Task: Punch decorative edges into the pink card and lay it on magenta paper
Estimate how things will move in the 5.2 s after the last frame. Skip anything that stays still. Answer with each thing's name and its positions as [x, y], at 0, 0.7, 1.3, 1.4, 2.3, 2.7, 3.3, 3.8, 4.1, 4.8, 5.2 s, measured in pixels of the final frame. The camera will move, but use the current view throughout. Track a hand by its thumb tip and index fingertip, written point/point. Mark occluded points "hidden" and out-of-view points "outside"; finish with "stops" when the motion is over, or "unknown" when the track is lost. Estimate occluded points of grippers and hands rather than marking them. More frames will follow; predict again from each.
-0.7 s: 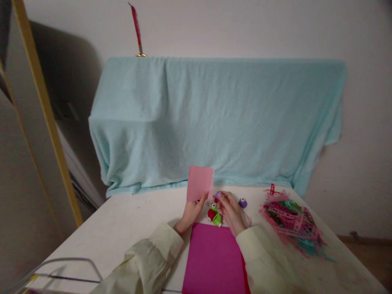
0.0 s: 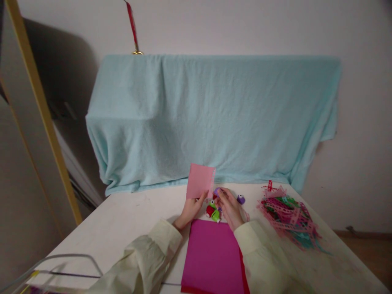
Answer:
right hand: [220, 192]/[219, 189] [218, 193]/[217, 191] [213, 199]/[212, 199] [212, 200]/[212, 200] [212, 199]/[212, 202] [213, 199]/[213, 201] [213, 198]/[212, 199] [216, 195]/[215, 199] [223, 191]/[220, 200] [218, 192]/[218, 201] [220, 193]/[217, 195]

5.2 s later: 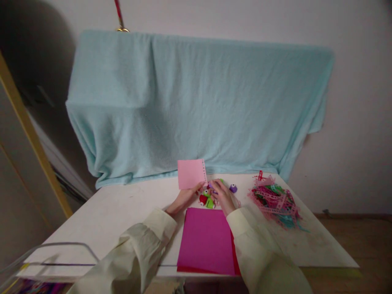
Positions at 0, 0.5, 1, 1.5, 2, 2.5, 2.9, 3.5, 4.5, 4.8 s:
light pink card: [192, 174] [195, 173] [195, 173] [191, 170] [193, 172] [194, 172] [196, 173] [198, 173] [201, 176] [197, 176]
right hand: [213, 183]/[211, 185] [212, 183]/[208, 184] [215, 182]/[212, 180] [208, 187]/[209, 181] [207, 188]/[208, 182] [207, 188]/[208, 183] [209, 185]/[209, 183] stops

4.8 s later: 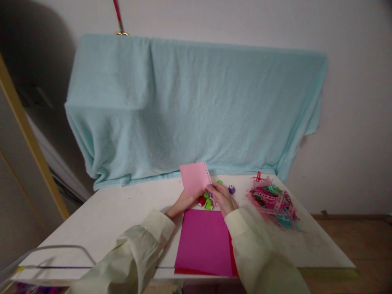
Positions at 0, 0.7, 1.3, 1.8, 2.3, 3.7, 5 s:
light pink card: [195, 177] [185, 172] [185, 172] [185, 172] [184, 176] [191, 181] [192, 182]
purple craft punch: [210, 187] [216, 184] [221, 186] [221, 185] [212, 188] [207, 187] [211, 186]
left hand: [204, 189]/[204, 185] [194, 180]/[197, 184] [194, 180]/[197, 185] [194, 181]/[197, 185] [196, 181]/[203, 180] [199, 187]/[205, 187] [198, 187]/[205, 187]
right hand: [209, 187]/[208, 187] [221, 179]/[211, 185] [225, 179]/[217, 191] [223, 179]/[215, 181] [213, 184]/[214, 182] [207, 187]/[207, 185] [209, 189]/[209, 183]

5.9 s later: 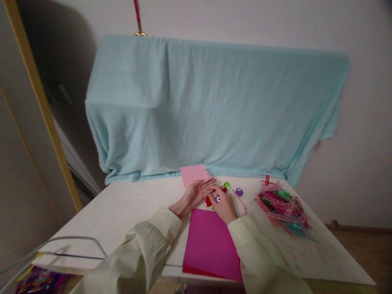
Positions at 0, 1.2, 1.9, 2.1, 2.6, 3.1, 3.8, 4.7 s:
purple craft punch: [217, 198] [255, 186] [263, 190] [256, 186] [238, 190] [238, 190] [235, 191] [232, 192]
right hand: [211, 195]/[210, 190] [245, 180]/[244, 180] [254, 183]/[250, 181] [247, 177]/[244, 183] [233, 183]/[230, 190] [232, 183]/[229, 190] [229, 184]/[227, 191] [224, 187]/[223, 186]

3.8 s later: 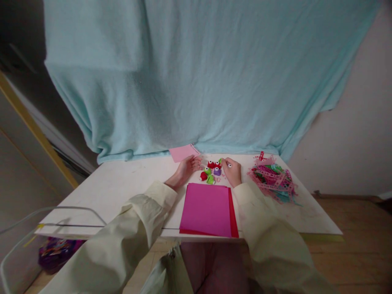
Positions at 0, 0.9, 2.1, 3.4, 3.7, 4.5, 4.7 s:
light pink card: [184, 153] [195, 152] [199, 154] [199, 154] [199, 154] [204, 151] [205, 151]
left hand: [195, 157]/[201, 160] [203, 164]/[202, 163] [206, 167]/[204, 161] [205, 164]/[204, 161] stops
right hand: [223, 160]/[221, 166] [218, 162]/[217, 162] [214, 165]/[213, 166] [216, 164]/[214, 166] [214, 166]/[212, 167] [219, 162]/[217, 163] [221, 161]/[219, 162]

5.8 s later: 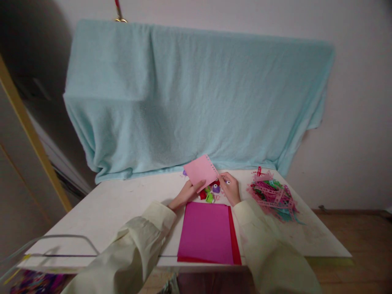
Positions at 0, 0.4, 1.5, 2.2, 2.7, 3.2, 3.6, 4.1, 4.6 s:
purple craft punch: [227, 182] [227, 182] [223, 173] [223, 173] [221, 174] [219, 176] stops
left hand: [204, 181]/[206, 177] [206, 183]/[205, 177] [205, 181]/[203, 172] [204, 181]/[201, 170] [204, 181]/[203, 174] [204, 181]/[203, 176] [204, 182]/[204, 178] stops
right hand: [220, 176]/[218, 178] [220, 176]/[219, 178] [221, 175]/[222, 169] [222, 174]/[222, 169] [223, 174]/[222, 171] [223, 173]/[222, 172] [223, 174]/[223, 172] [222, 174]/[221, 173] [221, 175]/[219, 174]

